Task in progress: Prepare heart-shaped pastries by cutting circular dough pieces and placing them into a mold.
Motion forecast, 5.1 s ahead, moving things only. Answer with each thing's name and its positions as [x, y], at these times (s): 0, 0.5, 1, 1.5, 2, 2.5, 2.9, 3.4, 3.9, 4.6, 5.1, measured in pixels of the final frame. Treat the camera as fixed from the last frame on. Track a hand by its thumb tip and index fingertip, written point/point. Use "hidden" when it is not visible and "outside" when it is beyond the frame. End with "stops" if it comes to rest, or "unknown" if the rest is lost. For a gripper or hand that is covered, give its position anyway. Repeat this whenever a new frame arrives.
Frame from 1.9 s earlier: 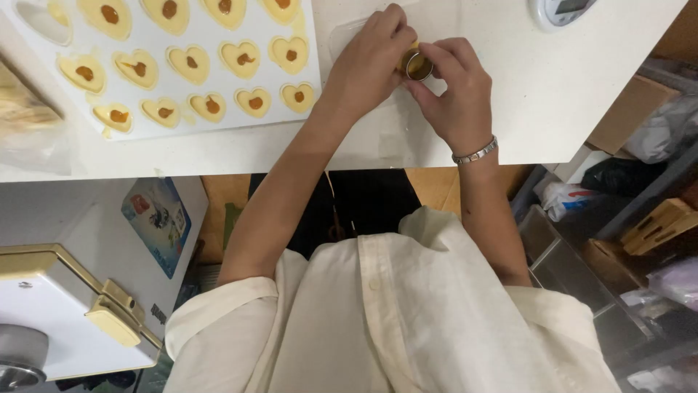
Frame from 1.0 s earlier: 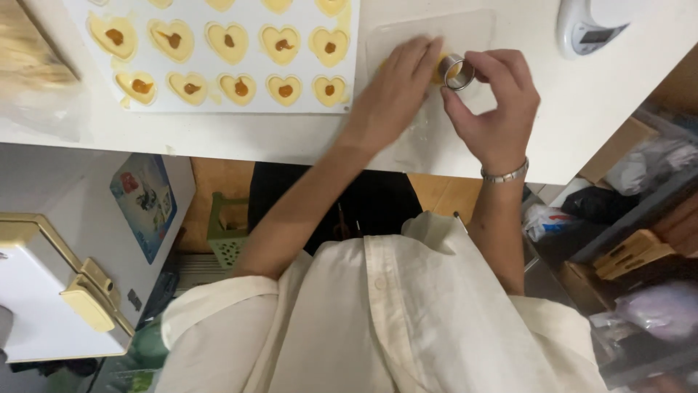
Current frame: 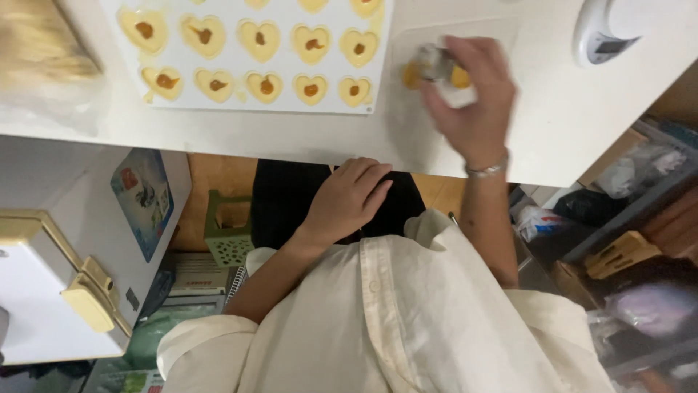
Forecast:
round metal cutter: [433, 63] [464, 80] [463, 80] [463, 81] [462, 81] [493, 85] [470, 84] [484, 71] [464, 92] [469, 90] [438, 75]
yellow dough round with ring-shaped rim: [459, 75] [459, 75] [459, 75] [459, 75] [459, 75] [453, 67] [449, 43] stops
small yellow dough disc: hidden hidden hidden hidden hidden [469, 82] [447, 82] [434, 86] [443, 72] stops
left hand: [387, 187]/[387, 170] [396, 188]/[396, 172] [400, 186]/[401, 170] [403, 178]/[407, 162] [429, 96]/[428, 65] [455, 66]/[454, 66] [457, 107]/[461, 67] [449, 105]/[448, 70] [385, 77]/[400, 46] [398, 106]/[385, 85] [41, 95]/[21, 80]
right hand: [427, 77]/[444, 40] [454, 96]/[472, 65] [465, 7]/outside [463, 14]/outside [452, 92]/[471, 84] [497, 96]/[502, 91] [472, 95]/[467, 92] [481, 91]/[478, 73] [457, 105]/[491, 86] [461, 100]/[486, 82] [438, 83]/[453, 64]

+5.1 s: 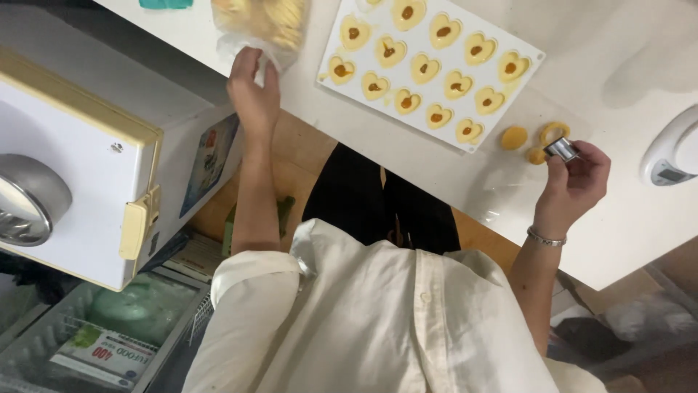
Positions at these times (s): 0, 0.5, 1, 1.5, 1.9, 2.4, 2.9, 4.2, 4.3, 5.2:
round metal cutter: [561, 150] [547, 158] [552, 186] [557, 218] [582, 223] [574, 177] [549, 206] [558, 157] [558, 156] hidden
layered yellow dough round with ring-shaped rim: hidden hidden [389, 135] [575, 196] [611, 198] [613, 158] [622, 146] [646, 135] stops
left hand: [262, 58]/[257, 44] [288, 60]/[284, 40] [374, 144]/[376, 119] [515, 192]/[525, 173] [536, 196]/[543, 179] [558, 155]/[565, 136] [545, 152]/[577, 123] [501, 176]/[513, 154] [499, 176]/[511, 156] [487, 166]/[496, 150]
right hand: [558, 155]/[577, 146] [544, 164]/[562, 154] [555, 175]/[548, 182] [525, 208]/[552, 185] [541, 216]/[566, 200] [578, 186]/[591, 178] [523, 193]/[557, 191] [542, 167]/[556, 163] [544, 165]/[566, 161] [575, 119]/[609, 96]

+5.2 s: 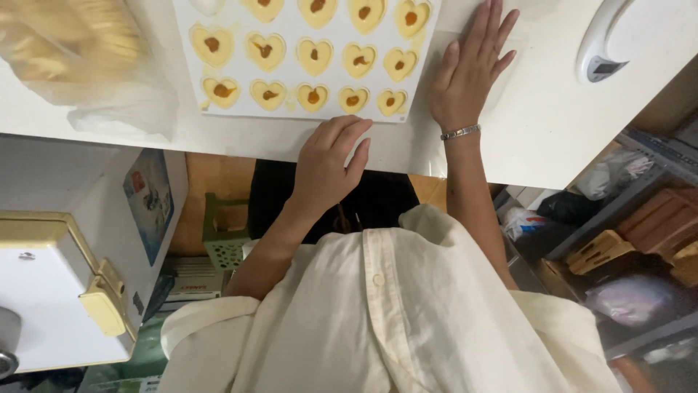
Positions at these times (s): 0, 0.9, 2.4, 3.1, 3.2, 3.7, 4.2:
round metal cutter: hidden [461, 94] [496, 103] [513, 85] stops
small yellow dough disc: hidden hidden [482, 102] [482, 147] [480, 152] [465, 160] [429, 9]
small yellow dough disc: hidden hidden [466, 99] [465, 143] [463, 148] [440, 133] [386, 144]
small yellow dough disc: hidden hidden [461, 97] [460, 141] [458, 146] [433, 132] [378, 144]
left hand: [365, 144]/[367, 123] [432, 119]/[433, 99] [477, 113]/[482, 85] [455, 150]/[462, 123] [456, 158]/[464, 131] [435, 148]/[441, 123] [380, 155]/[380, 134]
right hand: [455, 44]/[484, 3] [448, 102]/[465, 88] [506, 114]/[488, 114] [454, 157]/[474, 127] [451, 160]/[471, 134] [449, 163]/[462, 152] [429, 12]/outside

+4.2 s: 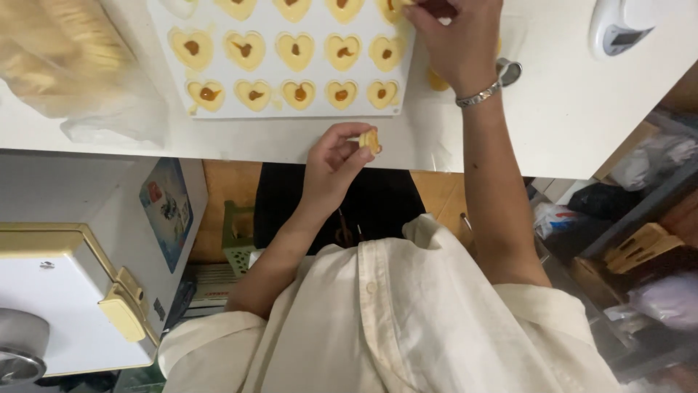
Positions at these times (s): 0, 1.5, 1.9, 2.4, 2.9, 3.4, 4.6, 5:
small yellow dough disc: [373, 141] [349, 126] [353, 127] [347, 129] [346, 122] [346, 114] outside outside
small yellow dough disc: [365, 141] [337, 126] [341, 127] [333, 128] [330, 123] [328, 117] [297, 102] [279, 15]
left hand: [367, 152]/[367, 131] [335, 135]/[341, 113] [340, 137]/[344, 112] [332, 140]/[334, 117] [328, 133]/[330, 106] [331, 129]/[330, 101] [306, 115]/[300, 98] [282, 7]/outside
right hand: [411, 7]/outside [410, 12]/[422, 15] [345, 142]/[343, 117] [339, 144]/[333, 118] [343, 128]/[327, 105] [345, 121]/[332, 100] outside outside

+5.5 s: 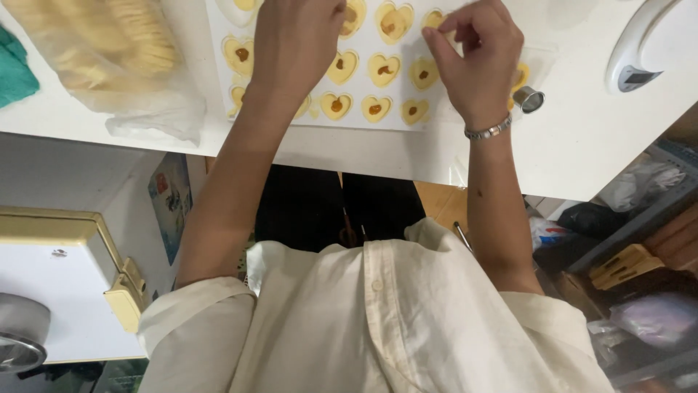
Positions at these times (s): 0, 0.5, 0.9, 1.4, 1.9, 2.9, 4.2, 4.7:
small yellow dough disc: [348, 15] [345, 17] [352, 14] [354, 12] [355, 12] [355, 18] [353, 21] [341, 88]
left hand: [335, 8]/[327, 9] [347, 23]/[335, 8] [347, 20]/[343, 2] [345, 6]/[339, 6] [348, 16]/[342, 18] [352, 18]/[343, 12] [347, 18]/[331, 30] [336, 91]/[326, 89]
right hand: [433, 29]/[449, 33] [493, 70]/[508, 84] [487, 79]/[502, 92] [480, 83]/[494, 96] [479, 87]/[492, 97] [475, 90]/[489, 98] [462, 91]/[475, 99] [450, 106]/[465, 111]

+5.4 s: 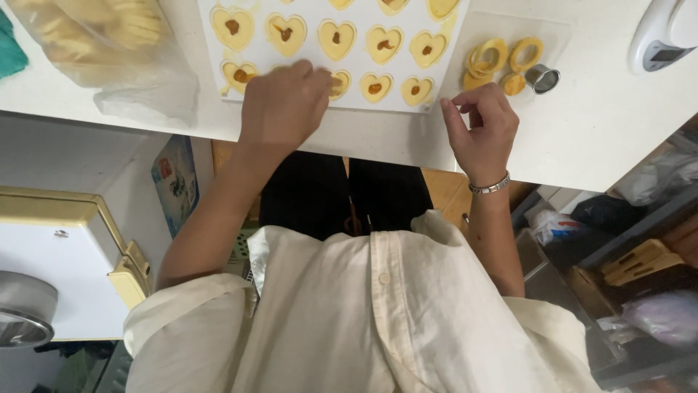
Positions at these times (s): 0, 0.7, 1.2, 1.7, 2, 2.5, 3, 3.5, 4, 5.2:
small yellow dough disc: [513, 83] [513, 83] [513, 83] [523, 93] [514, 128] [459, 102] outside outside stops
small yellow dough disc: hidden hidden hidden hidden [509, 126] [420, 123] [336, 136] [287, 117] [282, 42] [252, 81]
left hand: [325, 87]/[316, 86] [342, 86]/[333, 90] [428, 118]/[424, 110] [501, 111]/[501, 93] [514, 145]/[518, 111] [416, 134]/[425, 111] [332, 143]/[332, 131] [281, 124]/[277, 112] [273, 46]/[267, 33] [255, 81]/[234, 85]
right hand: [444, 99]/[458, 106] [453, 109]/[466, 116] [528, 105]/[543, 98] [513, 103]/[530, 88] [495, 141]/[513, 114] [458, 108]/[464, 97] outside [365, 0]/outside outside [445, 82]/[458, 89]

